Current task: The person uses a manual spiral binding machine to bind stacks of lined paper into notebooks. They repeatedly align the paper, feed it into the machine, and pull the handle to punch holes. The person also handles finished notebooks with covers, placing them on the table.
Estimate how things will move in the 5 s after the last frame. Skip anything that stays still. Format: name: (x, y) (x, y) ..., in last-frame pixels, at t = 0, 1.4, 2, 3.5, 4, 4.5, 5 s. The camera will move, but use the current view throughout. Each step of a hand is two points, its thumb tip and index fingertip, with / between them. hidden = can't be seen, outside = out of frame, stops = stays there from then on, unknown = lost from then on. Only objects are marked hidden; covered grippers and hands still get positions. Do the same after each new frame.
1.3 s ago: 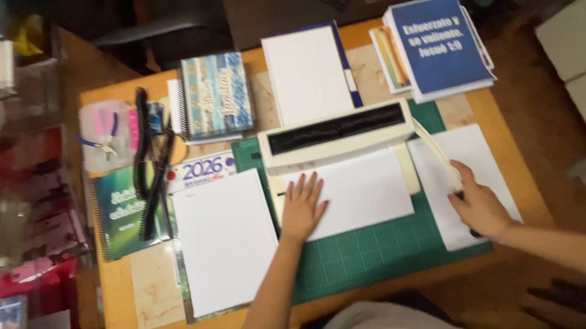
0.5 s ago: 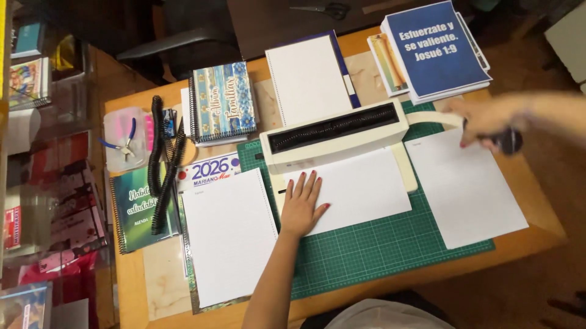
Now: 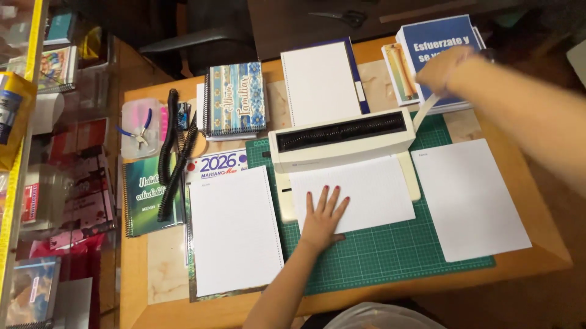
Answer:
binding machine lever with black grip: (434, 99) (451, 93) stops
batch of lined sheets: (353, 195) (238, 231) (233, 235) stops
left hand: (344, 240)/(349, 197) (258, 228)/(232, 213) (431, 251)/(428, 228) (458, 227)/(442, 205) (444, 220)/(425, 200) (492, 252)/(466, 211) (427, 211)/(428, 212)
right hand: (439, 80)/(427, 85) (425, 195)/(431, 182) (473, 208)/(489, 191) (474, 214)/(498, 183) (483, 204)/(500, 185) (503, 207)/(504, 189) (495, 183)/(508, 146)

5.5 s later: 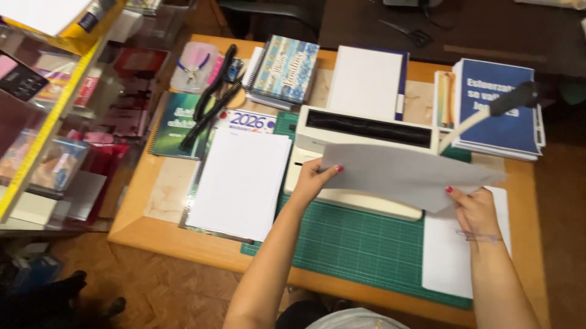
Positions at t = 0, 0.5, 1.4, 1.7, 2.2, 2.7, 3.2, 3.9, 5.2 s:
batch of lined sheets: (398, 176) (386, 172) (387, 175) (387, 203) (361, 205) (365, 196) stops
left hand: (340, 168)/(339, 167) (333, 164)/(333, 159) (334, 173)/(330, 166) (308, 178)/(331, 174) (314, 193)/(326, 190) (340, 222)/(354, 191) (343, 209)/(346, 183) (338, 204)/(343, 181) (338, 200)/(342, 180)
right hand: (447, 189)/(453, 182) (418, 182)/(429, 166) (449, 189)/(432, 185) (442, 199)/(432, 201) (408, 217)/(404, 210) (414, 206)/(416, 198) stops

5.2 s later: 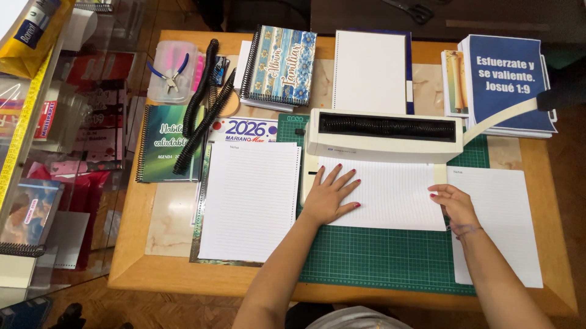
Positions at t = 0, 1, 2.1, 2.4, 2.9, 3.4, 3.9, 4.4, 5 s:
binding machine lever with black grip: (532, 104) (532, 104) (531, 141) (516, 172) (472, 203) (520, 109) (528, 111) stops
batch of lined sheets: (377, 194) (379, 194) (376, 194) (376, 194) (378, 193) (379, 193) (380, 191) (261, 201) (253, 205)
left hand: (360, 205)/(360, 182) (359, 203)/(360, 181) (359, 198)/(360, 176) (359, 198)/(360, 176) (359, 197)/(361, 175) (363, 208)/(361, 175) (355, 215)/(372, 204) (232, 207)/(232, 195) (302, 199)/(308, 187)
right hand: (431, 197)/(431, 189) (432, 197)/(432, 189) (527, 155)/(551, 143) (524, 198)/(517, 170) (464, 238)/(480, 211) (554, 122)/(519, 114) (483, 126)/(483, 104) (474, 190)/(466, 184) (483, 226)/(494, 214)

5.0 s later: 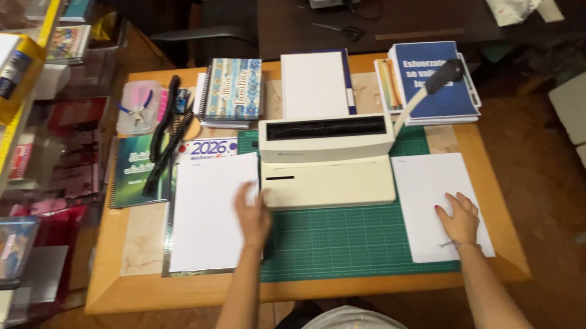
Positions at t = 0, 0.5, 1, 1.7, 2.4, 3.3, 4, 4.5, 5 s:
batch of lined sheets: (440, 207) (438, 204) (437, 206) (449, 205) (419, 203) (426, 202) (445, 208) (402, 199) (355, 164)
left hand: (260, 200)/(263, 188) (411, 250)/(404, 221) (416, 231)/(389, 211) (413, 231)/(396, 210) (408, 219)/(408, 222) (416, 217)/(417, 217) (409, 216)/(409, 225) (375, 187)/(372, 187) (291, 158)/(285, 153)
right hand: (437, 207)/(446, 195) (457, 212)/(474, 191) (456, 204)/(473, 196) (464, 203)/(469, 190) (419, 228)/(415, 207) (418, 223)/(426, 203) (454, 217)/(460, 203) (433, 174)/(432, 124) (403, 143)/(412, 154)

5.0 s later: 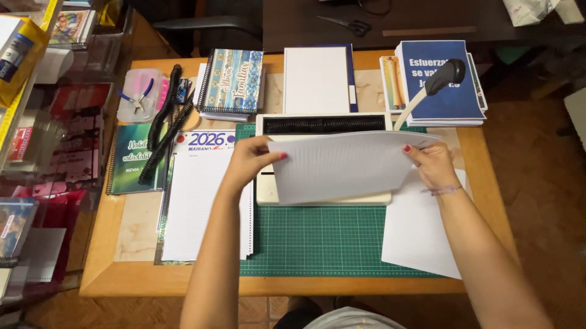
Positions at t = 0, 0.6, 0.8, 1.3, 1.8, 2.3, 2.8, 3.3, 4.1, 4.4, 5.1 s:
batch of lined sheets: (348, 166) (340, 162) (338, 162) (337, 160) (342, 162) (340, 203) (335, 190) stops
left hand: (285, 156)/(279, 150) (296, 157)/(288, 151) (299, 165)/(290, 158) (302, 169)/(294, 164) (303, 176)/(296, 169) (271, 186)/(283, 176) (317, 226)/(326, 194) (315, 198)/(312, 180) (309, 197)/(309, 176) stops
right hand: (402, 146)/(411, 158) (381, 160)/(386, 149) (375, 164)/(381, 149) (369, 171)/(375, 152) (401, 169)/(386, 169) (390, 201)/(385, 192) (381, 194)/(377, 185) (376, 186)/(376, 175) stops

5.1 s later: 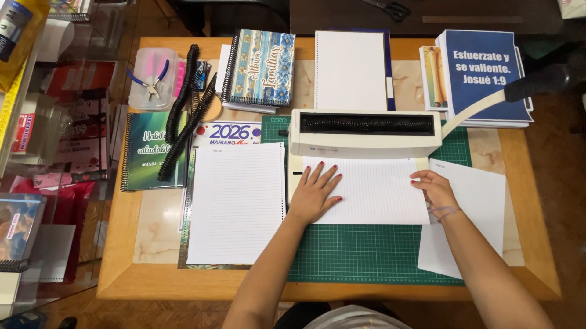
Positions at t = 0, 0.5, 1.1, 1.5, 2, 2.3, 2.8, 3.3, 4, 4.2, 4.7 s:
binding machine lever with black grip: (501, 96) (501, 96) (501, 96) (501, 96) (496, 123) (498, 156) (465, 190) (465, 194) (488, 139) (492, 114) (491, 100)
left hand: (342, 198)/(342, 176) (342, 196)/(341, 176) (343, 196)/(341, 175) (358, 211)/(341, 174) (353, 204)/(339, 171) (352, 204)/(340, 171) (349, 206)/(337, 172) (353, 214)/(339, 174) (353, 207)/(338, 173) (354, 214)/(340, 169) (349, 216)/(358, 204)
right hand: (412, 184)/(412, 175) (412, 184)/(412, 176) (412, 182)/(412, 174) (411, 174)/(414, 169) (512, 122)/(517, 118) (491, 175)/(480, 139) (462, 215)/(470, 182) (457, 217)/(465, 184) (488, 167)/(472, 137) (508, 133)/(483, 121) (460, 114)/(446, 100)

